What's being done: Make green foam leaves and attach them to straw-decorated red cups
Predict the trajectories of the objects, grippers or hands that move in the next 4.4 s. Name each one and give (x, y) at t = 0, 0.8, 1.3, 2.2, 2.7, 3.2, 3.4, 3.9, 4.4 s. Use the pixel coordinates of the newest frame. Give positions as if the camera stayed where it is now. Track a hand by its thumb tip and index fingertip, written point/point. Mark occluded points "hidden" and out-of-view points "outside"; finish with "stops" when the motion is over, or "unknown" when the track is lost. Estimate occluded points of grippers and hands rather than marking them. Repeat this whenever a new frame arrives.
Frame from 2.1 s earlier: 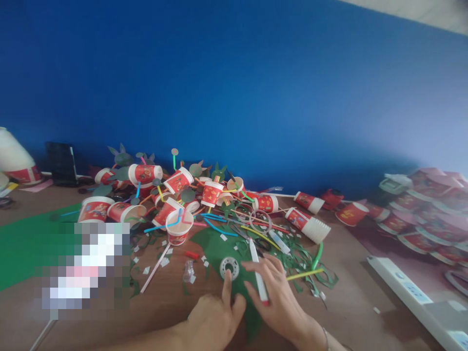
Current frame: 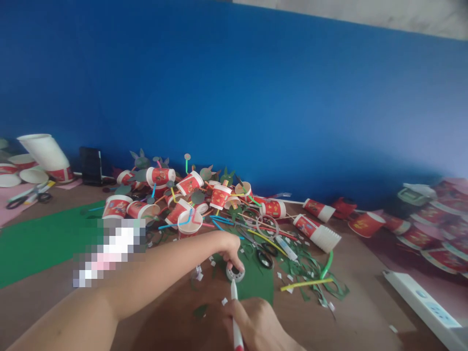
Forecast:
white marker with red end: (236, 317) (219, 296) (222, 300) (262, 288) (264, 272) (264, 270) (258, 274) stops
small roll of tape: (235, 271) (235, 271) (235, 271) (236, 271) (236, 271) (236, 269) (234, 264) (237, 282) (237, 283)
dark green foam piece: (250, 280) (250, 280) (250, 280) (250, 280) (250, 280) (250, 280) (248, 281) (233, 262) (233, 262)
left hand: (244, 274)/(228, 269) (244, 275)/(228, 269) (244, 275)/(228, 269) (243, 273)/(228, 268) (244, 273)/(228, 267) (242, 270)/(232, 255) (236, 283)/(232, 256) (238, 299)/(233, 278) (240, 300)/(235, 275)
right hand: (233, 324)/(228, 318) (218, 303)/(216, 302) (220, 308)/(218, 304) (252, 285)/(262, 304) (263, 270)/(270, 282) (267, 288)/(256, 274) (266, 297)/(247, 268) (263, 298)/(247, 277) (262, 297)/(247, 280)

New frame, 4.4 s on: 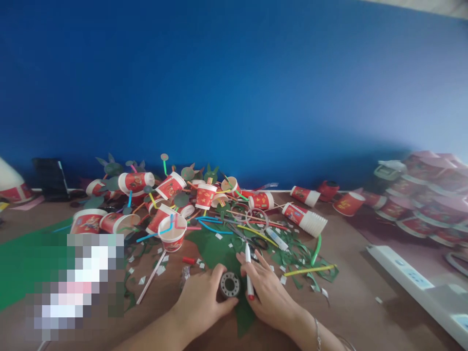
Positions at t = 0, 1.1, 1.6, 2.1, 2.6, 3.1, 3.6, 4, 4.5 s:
white marker with red end: (249, 270) (251, 279) (246, 280) (236, 269) (227, 271) (227, 293) (244, 285) (258, 250) (251, 270)
small roll of tape: (230, 285) (231, 286) (231, 286) (232, 285) (230, 289) (226, 288) (229, 285) (231, 286) (237, 300)
left hand: (233, 302)/(227, 277) (234, 301)/(225, 281) (235, 301)/(224, 282) (236, 303)/(225, 273) (236, 304)/(225, 277) (224, 294)/(222, 282) (239, 302)/(224, 282) (236, 304)/(225, 278) (242, 321)/(233, 290)
right hand: (256, 294)/(240, 279) (246, 271)/(248, 285) (240, 274)/(243, 286) (229, 263)/(238, 281) (226, 273)/(230, 275) (228, 292)/(229, 291) (238, 284)/(238, 291) (252, 250)/(245, 257) (250, 275)/(238, 267)

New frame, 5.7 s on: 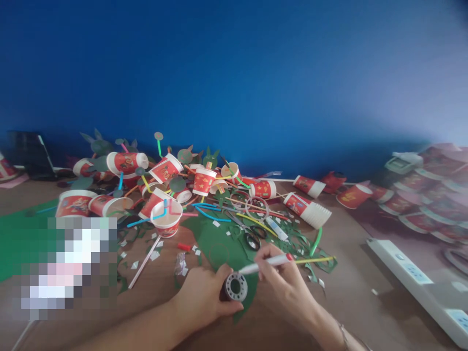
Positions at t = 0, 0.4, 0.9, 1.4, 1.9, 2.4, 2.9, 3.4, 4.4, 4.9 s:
white marker with red end: (263, 264) (256, 280) (253, 280) (237, 272) (232, 306) (257, 302) (256, 246) (247, 239) (251, 239) (246, 255)
small roll of tape: (235, 287) (235, 287) (235, 287) (232, 287) (230, 286) (233, 286) (234, 281) (201, 231) (191, 221) (191, 221)
dark green foam piece: (227, 257) (227, 257) (227, 257) (227, 257) (227, 257) (227, 257) (227, 257) (230, 275) (224, 261) (220, 259)
left hand: (237, 308)/(229, 276) (238, 307)/(228, 279) (238, 309)/(228, 278) (238, 311)/(232, 270) (227, 297)/(229, 275) (243, 308)/(229, 279) (237, 294)/(229, 270) (202, 239)/(195, 221) (209, 245)/(210, 235) (207, 239)/(211, 236)
right hand: (259, 259)/(256, 268) (250, 276)/(252, 287) (246, 277)/(250, 289) (245, 279)/(246, 286) (230, 308)/(231, 299) (245, 298)/(243, 310) (253, 242)/(247, 247) (246, 231)/(234, 232) (240, 230)/(234, 235) (230, 254)/(234, 260)

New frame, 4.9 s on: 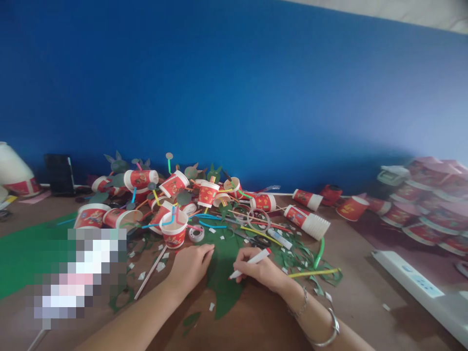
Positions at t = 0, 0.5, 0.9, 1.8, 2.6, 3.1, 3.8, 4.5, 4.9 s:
right hand: (234, 263)/(238, 271) (234, 273)/(246, 276) (233, 274)/(243, 278) (230, 272)/(239, 276) (226, 265)/(237, 271) (231, 263)/(240, 271) (237, 269)/(245, 272) (239, 265)/(249, 269) (237, 256)/(246, 264)

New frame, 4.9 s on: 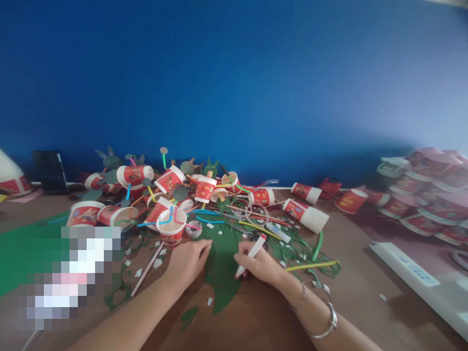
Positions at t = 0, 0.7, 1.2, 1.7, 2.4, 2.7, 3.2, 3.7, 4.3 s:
right hand: (235, 251)/(244, 259) (235, 262)/(244, 265) (237, 262)/(244, 265) (231, 255)/(239, 261) (232, 250)/(240, 257) (234, 252)/(243, 257) (240, 258)/(247, 260) (238, 266)/(246, 268) (234, 269)/(244, 272)

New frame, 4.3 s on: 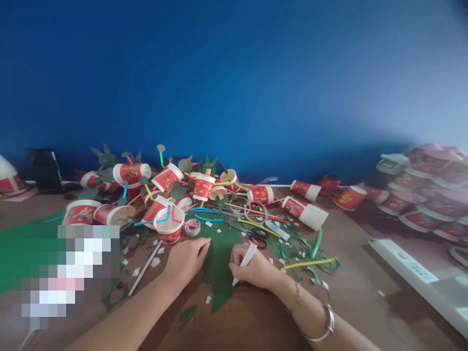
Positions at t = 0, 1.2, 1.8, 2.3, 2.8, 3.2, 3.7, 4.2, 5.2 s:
white marker with red end: (245, 262) (244, 258) (252, 253) (249, 257) stops
right hand: (233, 267)/(243, 270) (230, 260)/(238, 265) (236, 257)/(245, 261) (237, 260)/(245, 263) (232, 254)/(241, 259) (234, 253)/(242, 258) (236, 260)/(244, 261) stops

